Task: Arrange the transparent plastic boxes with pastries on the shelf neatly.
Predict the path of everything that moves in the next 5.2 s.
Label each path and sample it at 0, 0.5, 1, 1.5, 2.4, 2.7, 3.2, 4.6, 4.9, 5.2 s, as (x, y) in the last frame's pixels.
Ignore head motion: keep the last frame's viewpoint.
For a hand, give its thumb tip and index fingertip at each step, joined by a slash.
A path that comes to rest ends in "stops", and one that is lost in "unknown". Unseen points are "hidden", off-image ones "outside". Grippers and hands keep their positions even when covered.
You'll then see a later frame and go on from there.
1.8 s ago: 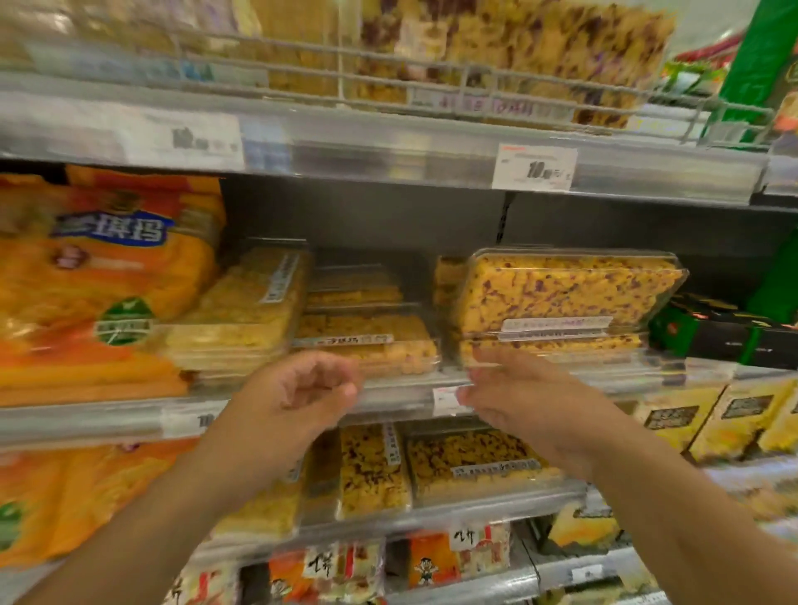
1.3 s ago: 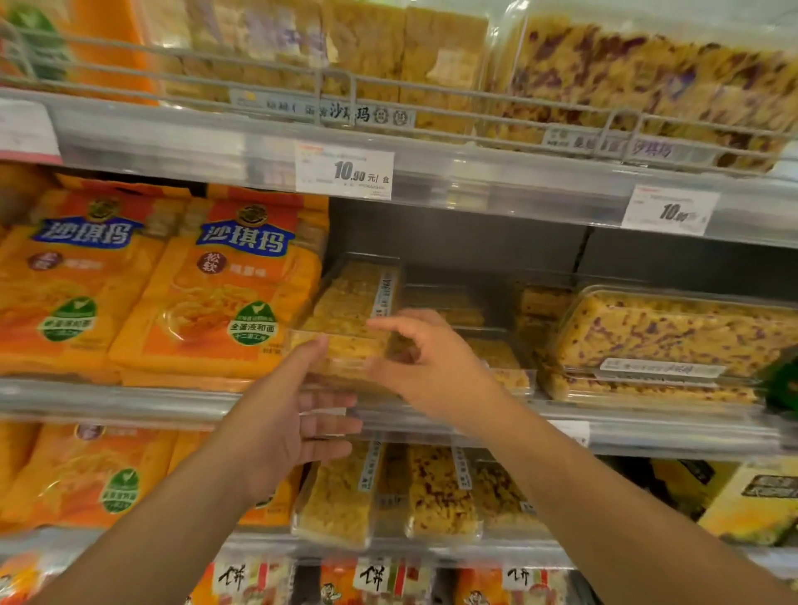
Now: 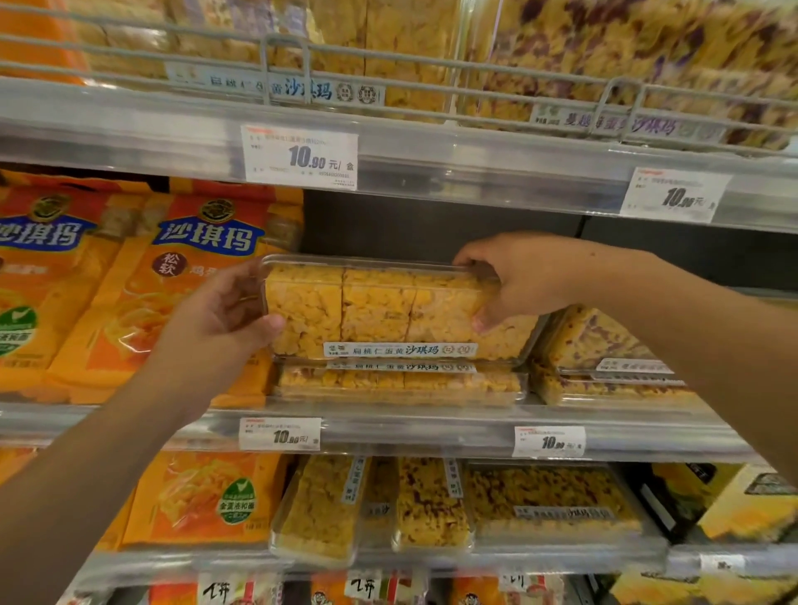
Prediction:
clear plastic box of plain yellow pastry: (399, 312) (400, 312) (402, 312) (376, 293) stops
clear plastic box of cranberry pastry: (433, 504) (433, 504) (433, 504) (433, 504) (436, 501) (458, 512) (560, 503) (581, 485) stops
left hand: (281, 325)/(275, 268) (289, 344)/(269, 262) (288, 341)/(259, 265) (377, 592)/(386, 599) (428, 523)/(414, 525) (425, 542)/(414, 535) (485, 520)/(474, 485) (487, 502)/(465, 461) (485, 504)/(460, 489) (487, 500)/(457, 488)
right hand: (465, 326)/(448, 267) (465, 333)/(444, 249) (464, 329)/(448, 242) (469, 555)/(452, 540) (446, 520)/(447, 529) (487, 546)/(493, 532) (615, 506)/(646, 471) (632, 504)/(630, 473) (633, 506)/(627, 480) (634, 504)/(630, 479)

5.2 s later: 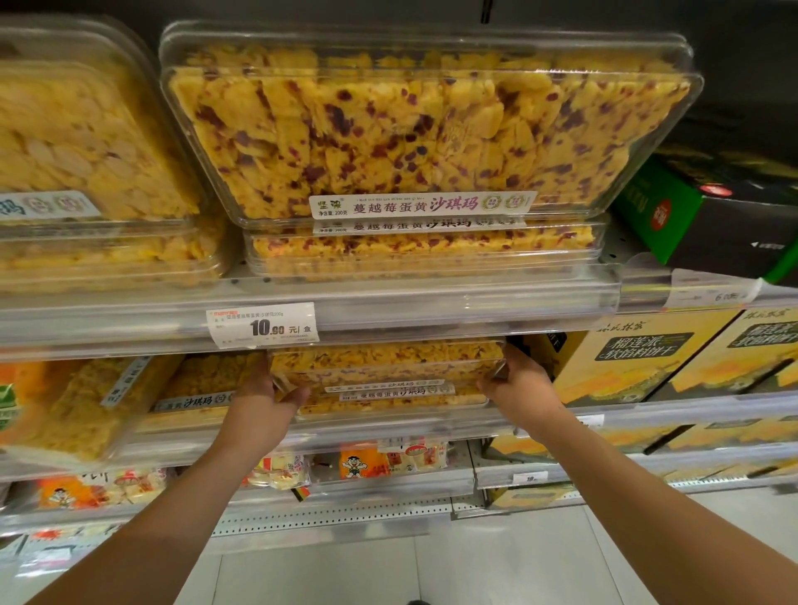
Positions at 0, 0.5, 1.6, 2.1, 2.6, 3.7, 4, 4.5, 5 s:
clear plastic box of cranberry pastry: (387, 369) (387, 370) (356, 374) stops
clear plastic box of plain yellow pastry: (87, 409) (87, 409) (87, 409) (106, 398) (127, 389) (212, 365) (219, 365) (230, 363) (239, 361)
left hand: (305, 385)/(282, 374) (304, 387)/(282, 375) (153, 506)/(152, 490) (15, 440)/(51, 451) (23, 435)/(18, 422) (25, 394)/(28, 371) (26, 404)/(26, 372) (31, 399)/(32, 365) (44, 406)/(24, 355)
right hand: (479, 376)/(484, 351) (484, 378)/(483, 349) (285, 491)/(279, 473) (98, 428)/(97, 446) (91, 424)/(104, 406) (238, 363)/(233, 371) (236, 366)/(231, 366) (239, 368)/(228, 361) (223, 379)/(231, 348)

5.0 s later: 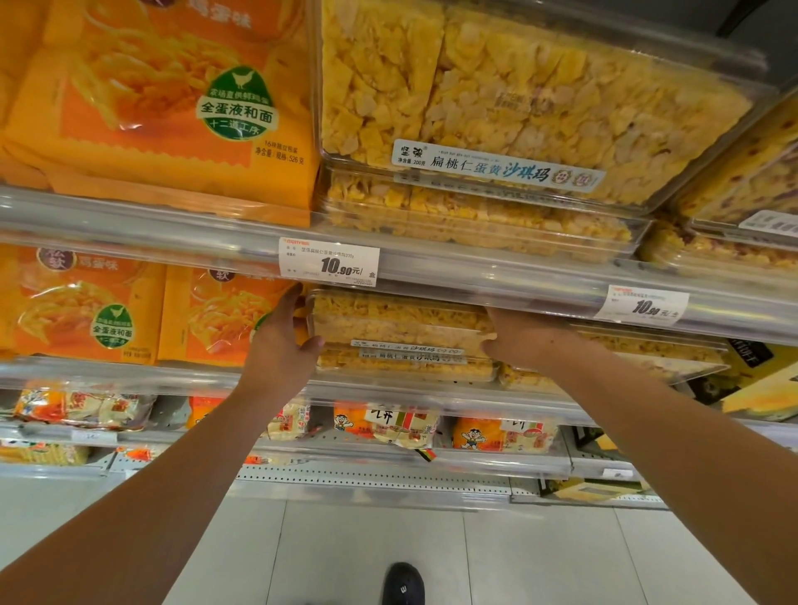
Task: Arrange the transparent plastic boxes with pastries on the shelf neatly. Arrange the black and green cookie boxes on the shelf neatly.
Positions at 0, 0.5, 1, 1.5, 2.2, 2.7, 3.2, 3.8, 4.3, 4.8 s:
clear plastic box of plain yellow pastry: (401, 324) (400, 325) (399, 324) outside stops
left hand: (321, 337)/(309, 288) (320, 334)/(316, 301) (320, 335)/(309, 288) (348, 389)/(352, 387) outside outside outside outside outside outside
right hand: (479, 340)/(479, 314) (476, 332)/(476, 313) (472, 339)/(474, 309) (533, 400)/(539, 341) outside outside outside outside outside outside

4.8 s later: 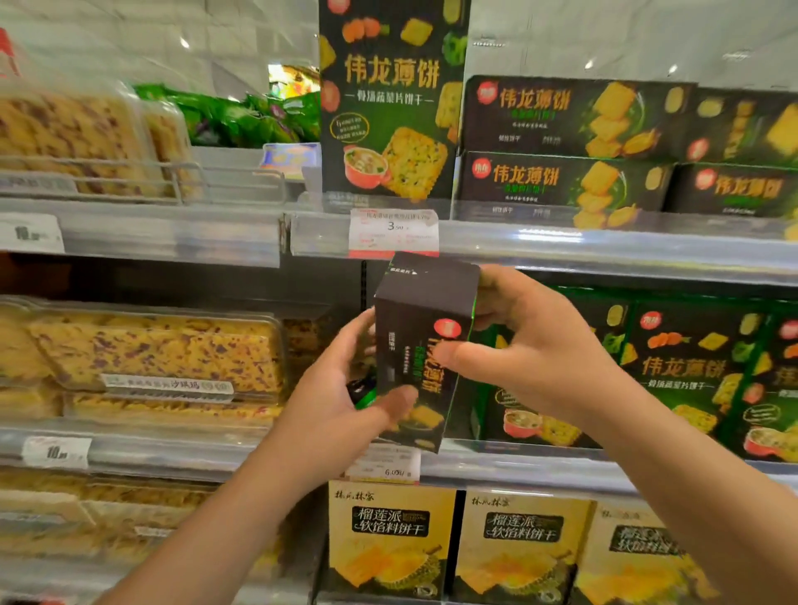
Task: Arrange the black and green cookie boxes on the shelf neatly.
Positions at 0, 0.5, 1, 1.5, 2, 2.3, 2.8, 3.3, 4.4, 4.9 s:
slim black and green cookie box: (424, 352) (452, 302) (602, 1) (585, 38) (582, 37) stops
slim black and green cookie box: (363, 390) (363, 390) (363, 390) (363, 390) (363, 390) (363, 390) (363, 390) (352, 396) (509, 259) (660, 25)
left hand: (420, 393)/(387, 304) (455, 307)/(426, 274) (472, 231)/(462, 191) (470, 225)/(463, 198) (473, 222)/(465, 199) (457, 208)/(444, 189) (387, 212)/(378, 203) (391, 213)/(378, 204) (513, 182)/(481, 120) (447, 195)/(439, 199)
right hand: (437, 348)/(438, 293) (458, 334)/(468, 236) (628, 10)/outside (590, 32)/(548, 8) (588, 31)/(546, 28) (544, 18)/outside (393, 398)/(347, 357) (347, 456)/(330, 391) (509, 269)/(545, 187) (646, 65)/outside

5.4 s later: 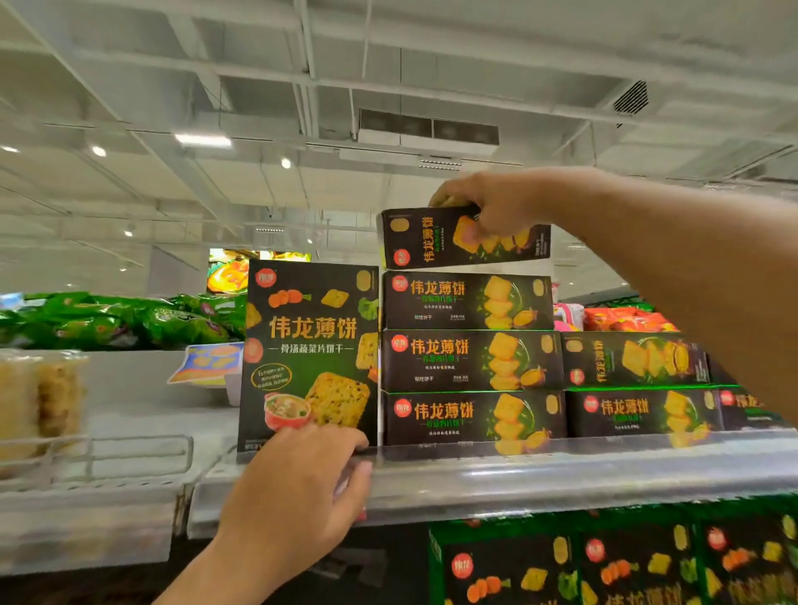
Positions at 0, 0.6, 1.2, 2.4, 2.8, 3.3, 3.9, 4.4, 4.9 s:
large black and green vegetable cracker box: (309, 355) (309, 355) (309, 355) (306, 349) (268, 298) outside outside outside outside
left hand: (371, 470)/(370, 457) (376, 460)/(364, 464) (376, 462)/(361, 465) (202, 474)/(204, 433) (218, 472)/(200, 451) (241, 464)/(240, 449) (235, 459)/(235, 447) (234, 456)/(230, 453) (235, 460)/(233, 455)
right hand: (465, 238)/(429, 209) (460, 246)/(432, 235) (447, 252)/(418, 210) (274, 320)/(273, 246) (237, 281)/(242, 158) outside/(317, 513) outside/(299, 521) (306, 596)/(297, 499) outside/(297, 518)

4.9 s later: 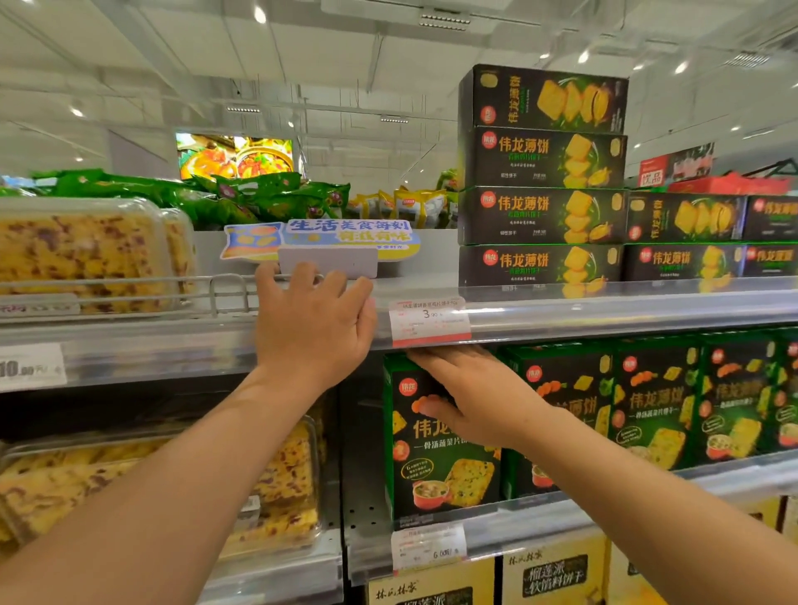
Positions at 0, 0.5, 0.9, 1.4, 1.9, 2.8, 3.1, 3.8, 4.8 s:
slim black and green cookie box: (547, 100) (547, 100) (547, 100) (539, 101) (546, 70) (342, 197) (364, 260) (378, 275) (397, 274)
large black and green vegetable cracker box: (445, 439) (446, 416) stops
left hand: (363, 296)/(350, 297) (457, 283)/(434, 296) (440, 263)/(422, 290) (440, 269)/(418, 296) (436, 266)/(425, 298) (280, 315)/(252, 281) (277, 313)/(250, 276) (277, 312)/(248, 286) (359, 275)/(323, 257)
right hand: (418, 404)/(406, 344) (525, 324)/(506, 317) (557, 115)/(545, 86) (520, 105)/(527, 86) (523, 71)/(525, 36) (310, 196)/(324, 157) (337, 265)/(342, 228) (353, 280)/(356, 243) (510, 163)/(510, 139)

